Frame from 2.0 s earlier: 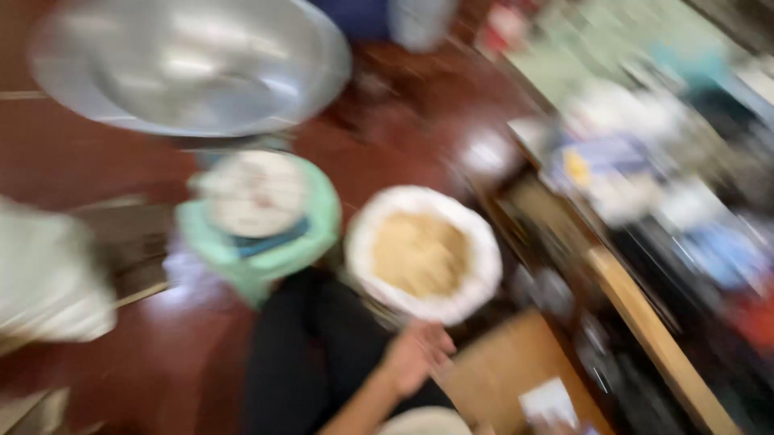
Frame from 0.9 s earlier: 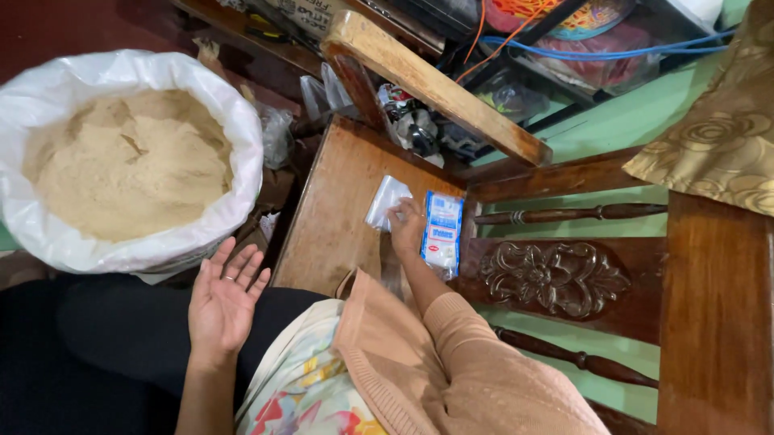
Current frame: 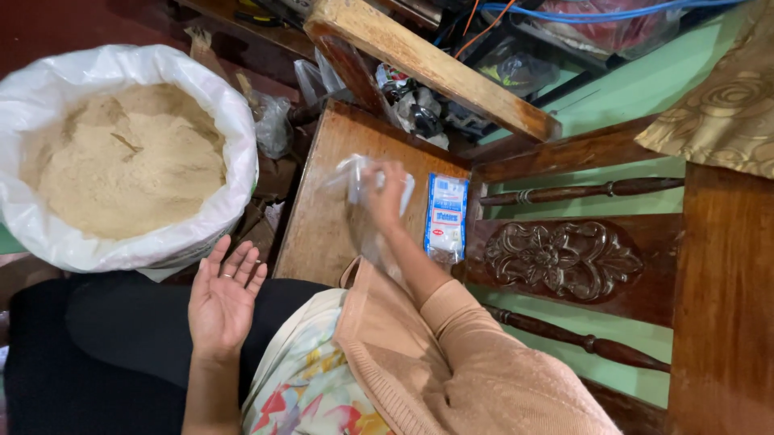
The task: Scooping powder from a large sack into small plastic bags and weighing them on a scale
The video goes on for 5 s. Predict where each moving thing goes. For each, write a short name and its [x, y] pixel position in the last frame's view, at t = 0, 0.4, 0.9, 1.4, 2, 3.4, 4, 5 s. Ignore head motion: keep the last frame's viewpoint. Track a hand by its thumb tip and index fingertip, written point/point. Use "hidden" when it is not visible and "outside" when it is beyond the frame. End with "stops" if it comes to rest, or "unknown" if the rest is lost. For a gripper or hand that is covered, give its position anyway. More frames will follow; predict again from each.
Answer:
single clear plastic bag: [360, 193] [282, 226] [285, 269] [282, 273] stops
stack of clear plastic bags: [389, 190] [389, 190] [389, 190] [383, 179] [387, 179] [388, 188] [374, 166] [379, 179]
left hand: [203, 261]/[227, 239] [219, 255]/[241, 236] [232, 260]/[240, 240] [227, 263]/[237, 242] stops
right hand: [363, 168]/[367, 173] [294, 233]/[291, 234] [391, 235]/[395, 226] [359, 199]/[384, 179] [381, 181]/[412, 169] [370, 184]/[393, 181] [372, 165]/[385, 157] [384, 182]/[401, 179]

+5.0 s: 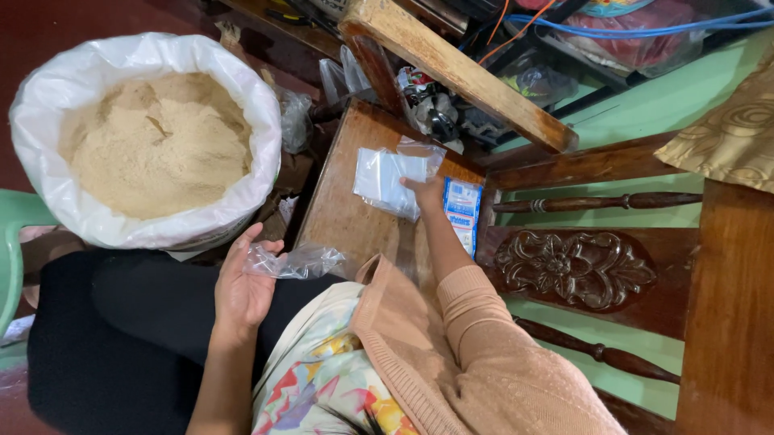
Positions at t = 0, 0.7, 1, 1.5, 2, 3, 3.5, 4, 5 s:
single clear plastic bag: [294, 261] [295, 263] [295, 262] [300, 260] [301, 260] [303, 260] [303, 261] [233, 222] [184, 233]
stack of clear plastic bags: [394, 178] [418, 147] [403, 176] [393, 179] stops
left hand: [245, 244]/[258, 226] [245, 244]/[260, 227] [244, 245]/[258, 227] [249, 244]/[263, 225] [250, 241]/[265, 224] [250, 241]/[265, 222] [250, 242]/[266, 224] [191, 208]/[206, 168] [14, 255]/[8, 262]
right hand: [399, 180]/[416, 179] [429, 146]/[431, 147] [369, 180]/[393, 159] [398, 210]/[418, 187] [431, 248]/[419, 251] [459, 239]/[461, 236] [429, 252]/[448, 248] [250, 246]/[256, 243] [292, 201]/[287, 186]

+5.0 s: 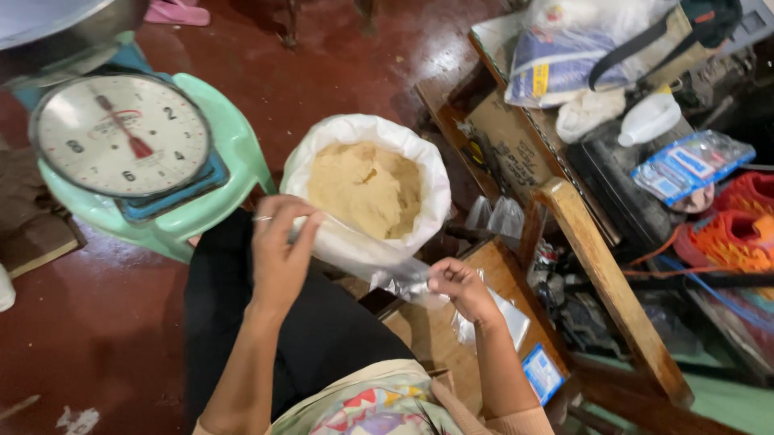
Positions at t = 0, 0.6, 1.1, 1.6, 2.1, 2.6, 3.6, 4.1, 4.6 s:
single clear plastic bag: [369, 257] [310, 304] [258, 293] [271, 302] [264, 296] [298, 244] [345, 204] [331, 185] [335, 205]
left hand: [318, 214]/[314, 215] [214, 308]/[220, 295] [304, 338]/[299, 326] [303, 324]/[296, 332] [273, 336]/[267, 311] [311, 264]/[324, 272] [327, 211]/[342, 196] [319, 195]/[327, 174] [317, 207]/[336, 193]
right hand: [429, 282]/[431, 271] [392, 286]/[391, 284] [301, 341]/[323, 329] [321, 311]/[332, 310] [295, 336]/[295, 333] [321, 284]/[327, 272] [351, 195]/[351, 191] [342, 179]/[342, 185] [346, 194]/[346, 199]

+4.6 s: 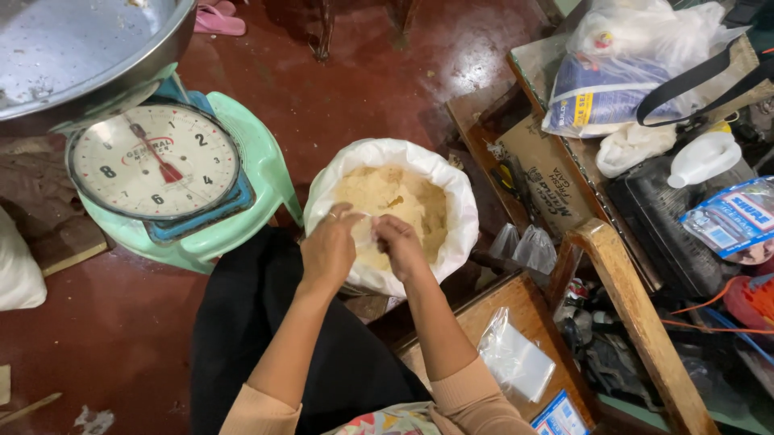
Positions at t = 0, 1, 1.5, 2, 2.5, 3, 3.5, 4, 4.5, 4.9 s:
single clear plastic bag: [362, 233] [365, 238] [379, 239] [367, 244] [372, 243] [373, 242] [371, 242] stops
gold spoon: [394, 202] [426, 209] [396, 235] [418, 223] [399, 214] [396, 227] [424, 222] [377, 237] [396, 208] [377, 220]
left hand: [344, 236]/[363, 221] [375, 243]/[376, 240] [380, 246]/[384, 241] [361, 255]/[361, 242] [364, 251]/[368, 234] stops
right hand: [373, 220]/[372, 226] [457, 197]/[439, 203] [411, 220]/[403, 228] [447, 212]/[437, 218] [407, 201]/[402, 208] [401, 212]/[395, 220] [452, 210]/[434, 214] [390, 230]/[384, 232] [417, 196]/[407, 203] [382, 205]/[378, 213]

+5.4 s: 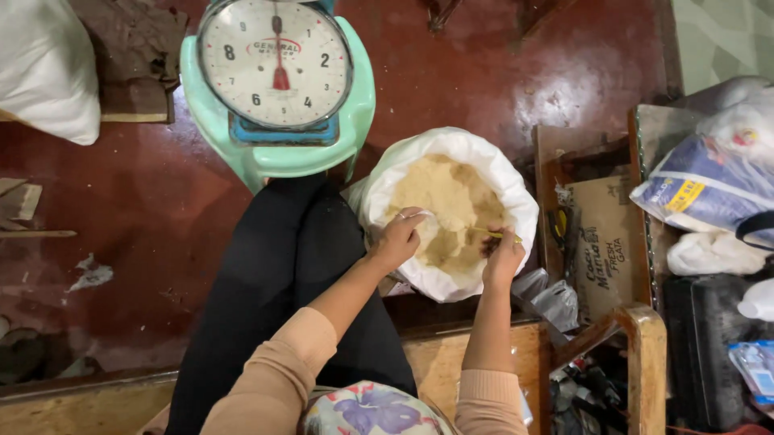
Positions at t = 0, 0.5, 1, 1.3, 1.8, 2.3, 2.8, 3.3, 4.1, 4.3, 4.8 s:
gold spoon: [476, 230] [479, 230] [431, 230] [431, 231] [471, 224] [438, 208] [459, 217] [487, 225] [483, 210] [460, 208] [455, 217]
right hand: [512, 227]/[493, 226] [524, 225]/[499, 227] [439, 223]/[436, 230] [447, 220]/[438, 227] [516, 227]/[492, 227] [447, 193]/[437, 198] [492, 214]/[474, 215] [523, 220]/[501, 223] [507, 209]/[495, 209] [476, 203]/[468, 203] [480, 211]/[468, 213]

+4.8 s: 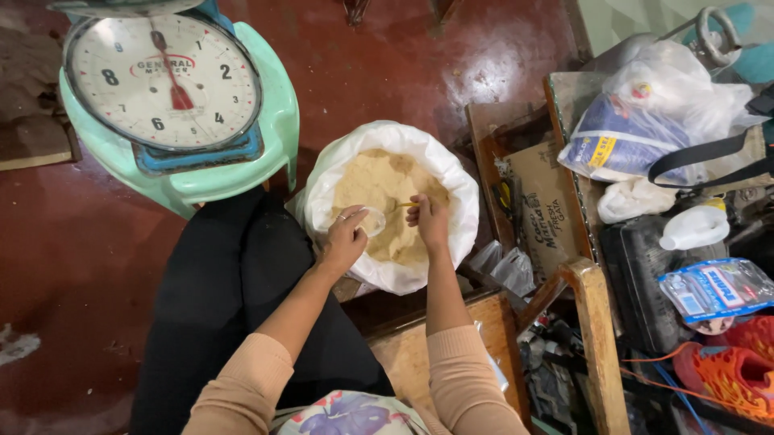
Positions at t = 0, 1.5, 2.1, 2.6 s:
single clear plastic bag: [370, 221] [368, 231] [375, 204] [378, 212]
gold spoon: [402, 205] hidden hidden [432, 211]
left hand: [361, 233]/[369, 213] [376, 246]/[377, 222] [371, 207]/[377, 185] [376, 226]/[382, 203]
right hand: [424, 195]/[413, 199] [392, 179]/[391, 185] [441, 197]/[429, 201] [464, 201]/[446, 206]

